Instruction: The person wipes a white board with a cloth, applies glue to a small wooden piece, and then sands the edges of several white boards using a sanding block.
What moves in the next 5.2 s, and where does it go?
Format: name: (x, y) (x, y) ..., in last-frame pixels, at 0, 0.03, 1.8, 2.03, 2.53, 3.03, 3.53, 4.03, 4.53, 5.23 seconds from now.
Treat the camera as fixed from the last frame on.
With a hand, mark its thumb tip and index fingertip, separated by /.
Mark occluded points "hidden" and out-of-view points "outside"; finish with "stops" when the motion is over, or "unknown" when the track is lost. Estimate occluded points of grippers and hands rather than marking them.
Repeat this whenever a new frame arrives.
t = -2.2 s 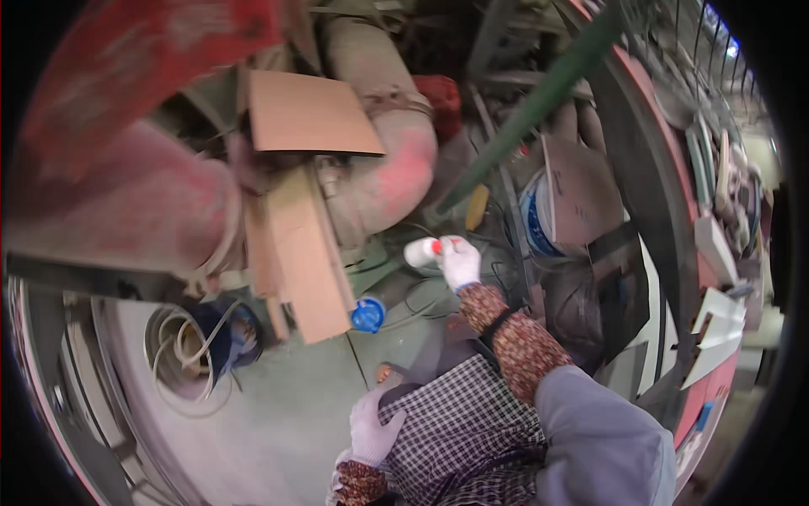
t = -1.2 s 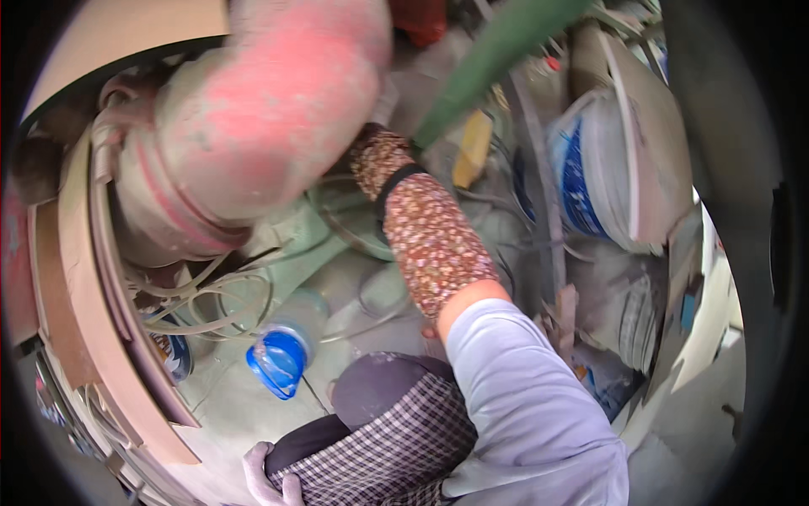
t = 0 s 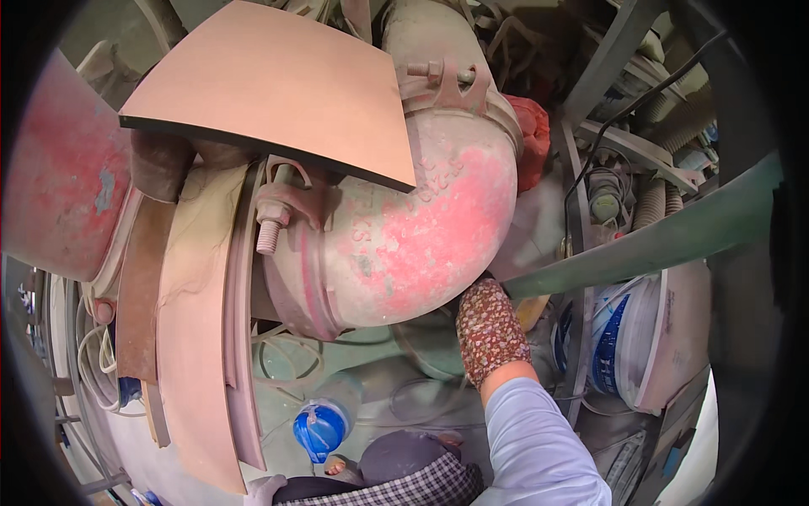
right hand: (468, 203)/(460, 195) (467, 204)/(459, 196) outside outside outside outside outside outside outside outside

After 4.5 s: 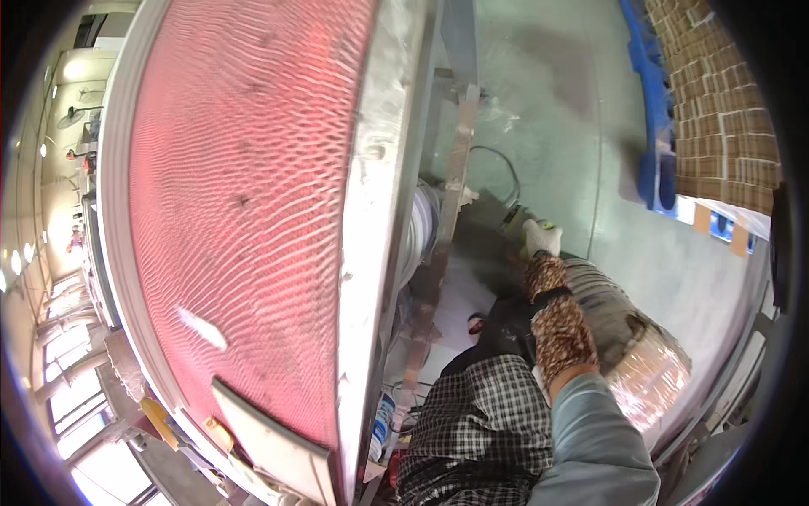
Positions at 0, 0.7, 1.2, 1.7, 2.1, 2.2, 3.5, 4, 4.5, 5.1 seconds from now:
off-white cloth: (274, 479) (274, 479) (274, 479) (274, 479) (274, 479) (274, 479) (274, 479) (274, 479) (274, 479) (317, 486)
brown rectangular panels: (276, 443) (276, 443) (276, 443) (276, 443) (276, 443) (276, 443) (276, 443) (276, 443) (289, 435) (319, 432)
left hand: (345, 498)/(309, 484) (360, 485)/(327, 482) (358, 499)/(338, 490) (360, 494)/(327, 481) (358, 480)/(318, 468) (360, 480)/(318, 467) (370, 501)/(329, 491) outside (305, 473)/(326, 479) (345, 497)/(354, 476)
right hand: (528, 222)/(544, 230) (397, 260)/(392, 249) (432, 293)/(430, 281) (402, 275)/(399, 260) (466, 270)/(461, 245) (509, 225)/(509, 205) (588, 169)/(587, 168) (518, 287)/(497, 267) (328, 403)/(275, 357) outside/(302, 502)

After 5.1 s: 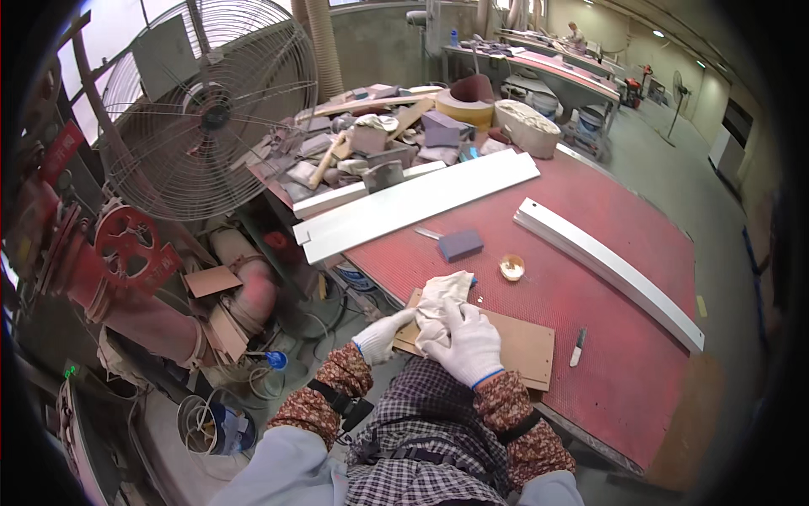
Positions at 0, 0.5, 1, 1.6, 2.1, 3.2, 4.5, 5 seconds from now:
off-white cloth: (441, 304) (541, 311) (526, 340) (524, 337) (526, 335) (513, 315) (476, 296) (485, 297)
brown rectangular panels: (487, 342) (391, 282) (335, 128) (370, 126) stops
pair of long white boards: (420, 202) (420, 202) (420, 202) (420, 202) (422, 202) (486, 143) (533, 372) (533, 372)
left hand: (413, 308)/(423, 322) (313, 252)/(325, 264) (321, 124)/(332, 136) (396, 241)/(380, 210) (398, 236)/(375, 212) (369, 240)/(361, 215) (516, 378)/(520, 341) (467, 292)/(461, 280)
right hand: (432, 340)/(452, 302) (546, 311)/(542, 306) (504, 358)/(514, 346) (502, 356)/(515, 344) (502, 352)/(516, 340) (475, 333)/(492, 313) (564, 351)/(582, 354) (581, 340)/(589, 344)

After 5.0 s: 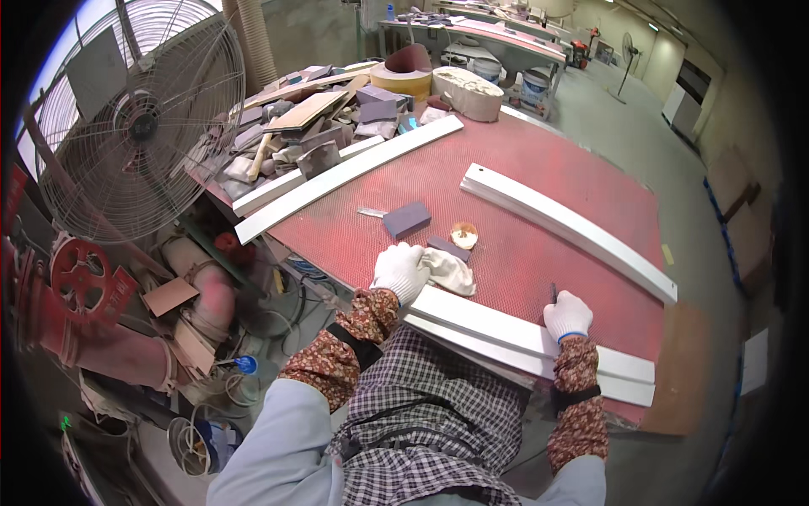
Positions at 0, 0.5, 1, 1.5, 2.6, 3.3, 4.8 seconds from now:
off-white cloth: (445, 271) (410, 243) (364, 187) (418, 219) (344, 126) stops
knife with dark blade and white handle: (554, 299) (471, 271) (455, 250) (450, 250) hidden hidden hidden
thin purple and blue sanding block: (449, 249) (449, 249) (449, 249) (449, 249) (438, 259) (502, 291) (652, 427)
thick purple sanding block: (407, 220) (407, 220) (407, 220) hidden (376, 195) (362, 191) (362, 191)
small metal blade: (372, 213) (372, 213) (372, 213) hidden (385, 215) (335, 209) (335, 209)
single long white board: (348, 171) (348, 171) (348, 171) (348, 171) (348, 171) (360, 166) (566, 382)
left hand: (425, 268)/(418, 256) (394, 234)/(396, 231) (355, 171)/(357, 171) (402, 208)/(402, 192) (382, 215)/(362, 200) (291, 218)/(282, 203) (434, 339)/(463, 301)
right hand: (552, 305)/(560, 307) (477, 283)/(482, 282) (456, 263)/(455, 267) (445, 270)/(446, 262) (452, 280)/(456, 281) (495, 311)/(501, 310) (641, 422)/(641, 420)

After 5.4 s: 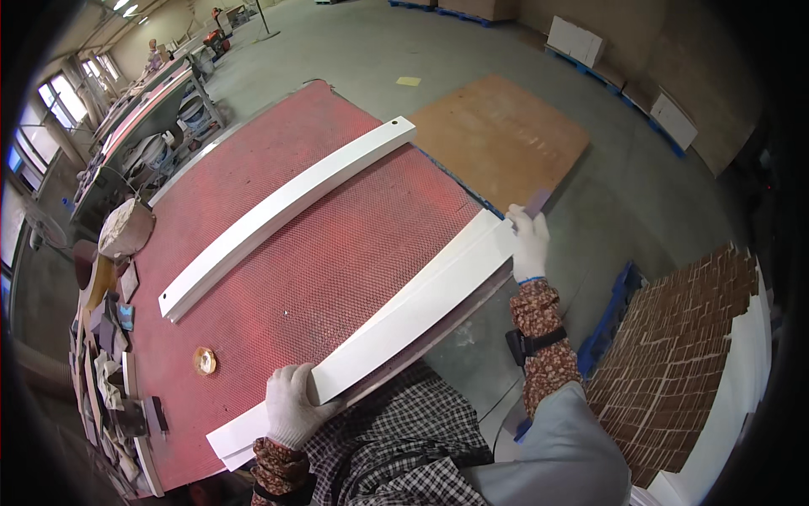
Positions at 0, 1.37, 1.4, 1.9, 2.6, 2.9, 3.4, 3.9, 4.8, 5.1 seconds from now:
knife with dark blade and white handle: hidden hidden hidden hidden hidden hidden hidden (357, 276) (338, 290) (336, 290)
thin purple and blue sanding block: (535, 206) (506, 230) (507, 230) (457, 282) (446, 299) (449, 265) (404, 256) (362, 259) (338, 284) (339, 285)
small orange cup of white paste: (205, 361) (205, 361) (205, 361) (221, 351) (334, 294) (328, 296) stops
pair of long white boards: (386, 316) (319, 390) stops
single long white board: (392, 329) (316, 384) (312, 383) (345, 377) stops
left hand: (334, 405)/(307, 365) (259, 382)/(214, 354) (246, 372)/(200, 349) (236, 358)/(220, 346) (350, 315)/(317, 283) (356, 374)/(307, 326) (366, 379)/(333, 348) (368, 376)/(336, 348) (372, 373)/(337, 345) (374, 373)/(337, 344)
right hand: (517, 212)/(515, 208) (486, 246)/(487, 231) (489, 246)/(492, 228) (460, 291)/(450, 288) (457, 314)/(454, 305) (459, 271)/(458, 259) (405, 264)/(403, 248) (361, 269)/(356, 257) (341, 294)/(333, 281) (341, 296)/(333, 281)

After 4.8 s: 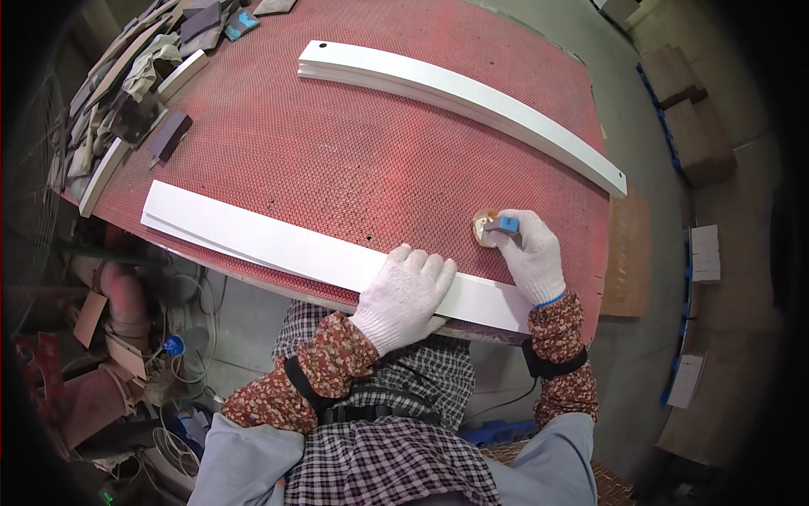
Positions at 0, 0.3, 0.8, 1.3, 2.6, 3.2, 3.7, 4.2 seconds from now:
thin purple and blue sanding block: (502, 226) (503, 228) (504, 232) (506, 234) (578, 296) (570, 334) (580, 306) (578, 308)
pair of long white boards: (335, 268) (335, 268) (335, 268) (335, 268) (365, 274) (419, 270) stops
single long white board: (335, 257) (335, 257) (335, 257) (335, 257) (352, 260) (411, 275) stops
left hand: (441, 312)/(446, 264) (442, 313)/(446, 263) (442, 312)/(446, 263) (444, 312)/(448, 264) (434, 314)/(441, 263) (407, 298)/(428, 252) (412, 303)/(433, 255) (413, 306)/(435, 259)
right hand: (494, 235)/(501, 220) (494, 235)/(503, 220) (495, 240)/(501, 223) (506, 240)/(508, 223) (592, 294)/(581, 287) (576, 331)/(571, 328) (578, 303)/(579, 303) (576, 306)/(579, 307)

